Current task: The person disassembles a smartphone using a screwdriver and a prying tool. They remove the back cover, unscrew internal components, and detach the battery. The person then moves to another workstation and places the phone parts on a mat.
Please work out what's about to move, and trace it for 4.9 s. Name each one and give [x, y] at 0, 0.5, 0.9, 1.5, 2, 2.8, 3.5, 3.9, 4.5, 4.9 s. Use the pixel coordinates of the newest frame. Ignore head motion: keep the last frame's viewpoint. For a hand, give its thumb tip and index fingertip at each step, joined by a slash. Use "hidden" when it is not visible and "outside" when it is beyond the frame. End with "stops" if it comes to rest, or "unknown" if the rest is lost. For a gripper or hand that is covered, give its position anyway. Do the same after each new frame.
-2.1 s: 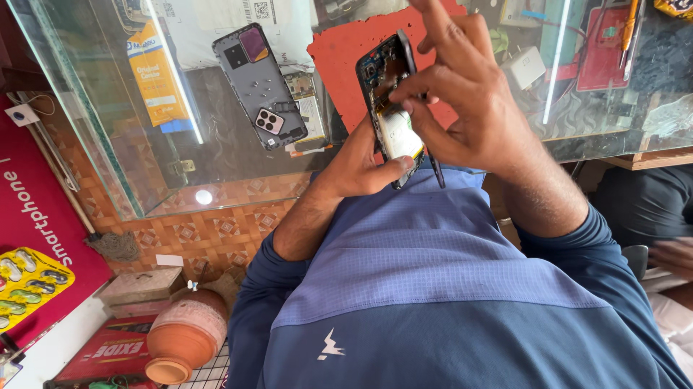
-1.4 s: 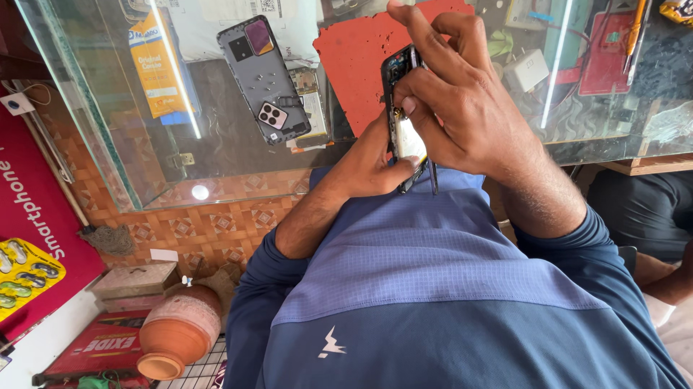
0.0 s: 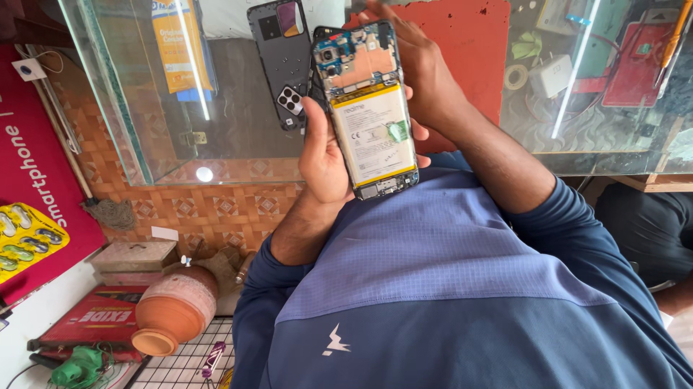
opened smartphone body: [365, 111] [410, 99] [441, 106] [421, 90] [439, 91] [441, 74] [437, 66] [430, 68] [465, 100] [467, 86]
black phone midframe: [322, 65] [343, 90] stops
white phone battery with yellow edges: [374, 134] [416, 126] [439, 129] [427, 115] [457, 94] [451, 71] [465, 96] [562, 87] [602, 58] [602, 58]
left hand: [298, 102]/[389, 83] [359, 101]/[418, 81] [409, 102]/[453, 78] [403, 72]/[433, 67] [408, 91]/[407, 79] [426, 69]/[426, 59] [411, 57]/[415, 54] [393, 51]/[400, 54] [429, 21]/[463, 32] [459, 115]/[462, 50]
right hand: [370, 72]/[373, 10] [435, 136]/[470, 112] [466, 98]/[515, 81] [448, 119]/[478, 100] [507, 59]/[500, 63] [469, 73]/[476, 78] [482, 93]/[473, 112] [572, 86]/[612, 80] [505, 118]/[511, 89] [492, 137]/[509, 110]

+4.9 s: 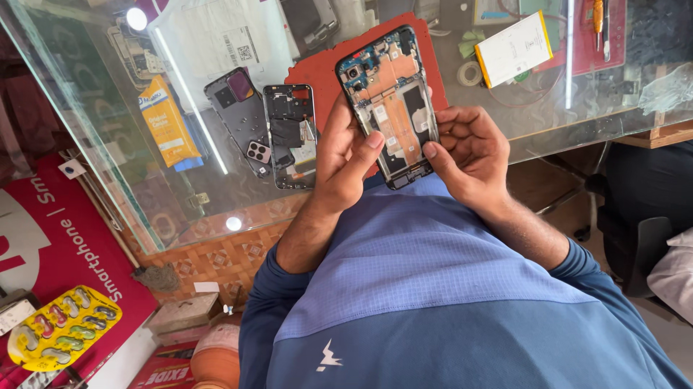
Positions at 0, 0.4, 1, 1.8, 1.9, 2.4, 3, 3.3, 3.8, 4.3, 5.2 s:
opened smartphone body: [389, 108] [389, 110] [392, 110] [386, 103] [386, 103] [387, 105] [406, 120] [401, 120] [410, 124] [409, 124] [416, 130]
left hand: [380, 138]/[370, 80] [379, 143]/[366, 81] [360, 133]/[358, 78] [352, 117]/[350, 67] [353, 120]/[351, 69] [371, 127]/[355, 70] [399, 132]/[388, 74] [400, 132]/[386, 76] [400, 135]/[392, 78] [400, 136]/[393, 75] [399, 148]/[391, 93]
right hand: [430, 145]/[439, 117] [431, 153]/[443, 121] [447, 144]/[445, 122] [447, 139]/[440, 116] [446, 137]/[439, 116] [436, 134]/[439, 114] [410, 112]/[438, 92] [407, 114]/[429, 89] [412, 116]/[412, 100] [407, 119]/[413, 118] [422, 135]/[473, 82]

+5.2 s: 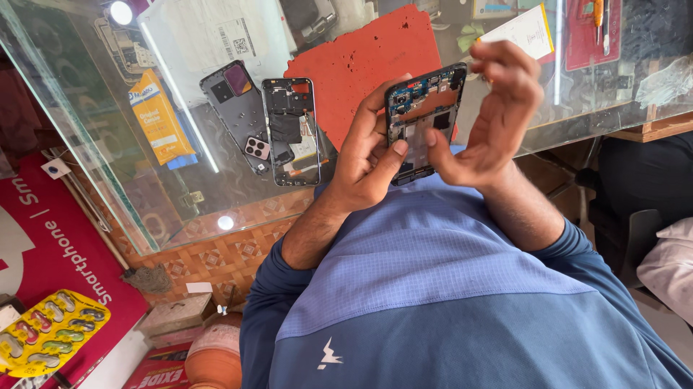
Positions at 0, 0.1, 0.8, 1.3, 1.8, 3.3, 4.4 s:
opened smartphone body: [421, 124] [422, 124] [433, 121] [433, 124] [425, 125] [389, 161] [127, 240]
white phone battery with yellow edges: [520, 35] [520, 35] [520, 35] [520, 35] [520, 35] [433, 157] [131, 252]
left hand: [404, 143]/[396, 86] [405, 144]/[397, 87] [414, 144]/[412, 93] [415, 142]/[412, 92] [411, 141]/[405, 86] [380, 172]/[366, 141] [119, 260]/[115, 230]
right hand: [429, 129]/[484, 74] [425, 126]/[472, 54] [424, 126]/[445, 93] [421, 129]/[438, 108] [421, 121]/[430, 94] [415, 172]/[408, 145] [150, 250]/[145, 226]

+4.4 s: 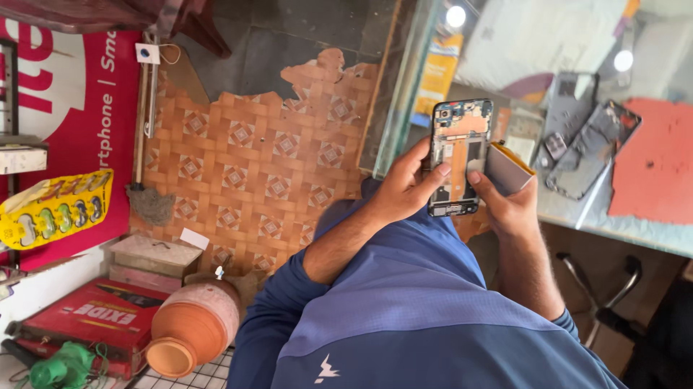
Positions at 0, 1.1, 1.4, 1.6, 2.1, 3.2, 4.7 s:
opened smartphone body: [459, 157] outside outside outside outside outside outside
white phone battery with yellow edges: [509, 169] outside outside outside outside outside outside
brown plastic armchair: [162, 16] [162, 16] outside outside outside outside outside
left hand: [449, 170]/[455, 142] outside outside outside outside outside outside
right hand: [473, 177]/[480, 154] outside outside outside outside outside outside

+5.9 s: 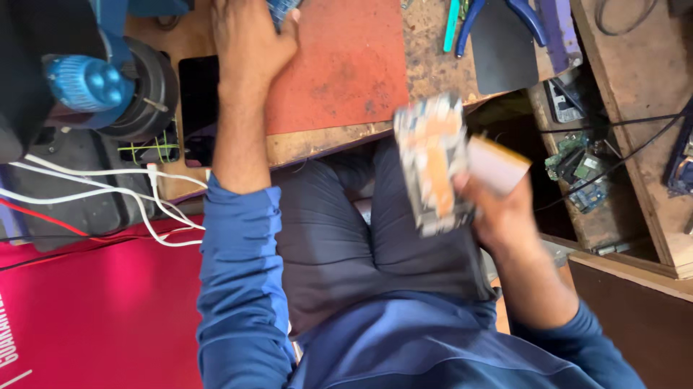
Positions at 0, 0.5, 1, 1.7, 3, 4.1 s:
opened smartphone body: [434, 164] [396, 23] [382, 21] [352, 16] stops
white phone battery with yellow edges: [497, 165] [446, 101] [387, 26] [354, 77] [333, 77] [334, 70]
blue battery tester board: [281, 11] [275, 61] [279, 78] [274, 68] stops
left hand: [297, 16]/outside [307, 81]/[260, 61] [315, 131]/[279, 88] [315, 118]/[276, 78] [296, 116]/[275, 84] [297, 117]/[275, 82]
right hand: [456, 179]/[463, 150] [405, 5]/outside [387, 62]/[391, 1] [379, 74]/[331, 60] [349, 104]/[306, 59] [350, 97]/[306, 57]

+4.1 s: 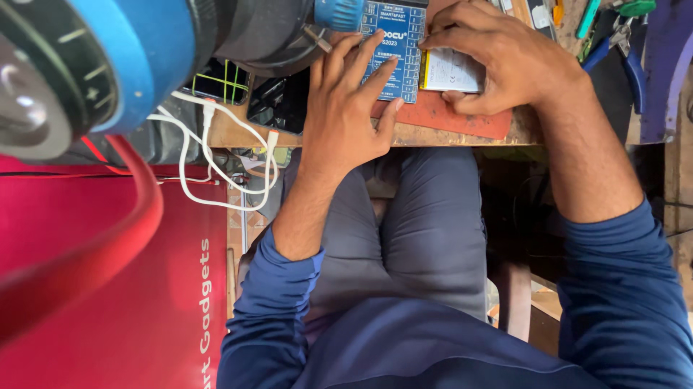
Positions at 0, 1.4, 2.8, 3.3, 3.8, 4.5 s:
white phone battery with yellow edges: [452, 69] [447, 73] [439, 74] [438, 67] [435, 64] [440, 70]
white charging cable: [184, 151] [184, 151] [184, 151] [49, 162] [109, 209] outside
cream-white charging cable: [240, 123] [240, 123] [240, 123] [240, 123] [240, 123] [222, 76]
left hand: [396, 105]/[392, 60] [393, 102]/[392, 61] [22, 88]/outside [39, 105]/[34, 69] [164, 177]/[126, 170] [278, 135]/[266, 129]
right hand: [454, 102]/[429, 45] [441, 96]/[426, 46] [433, 88]/[422, 42] [437, 84]/[429, 47] stops

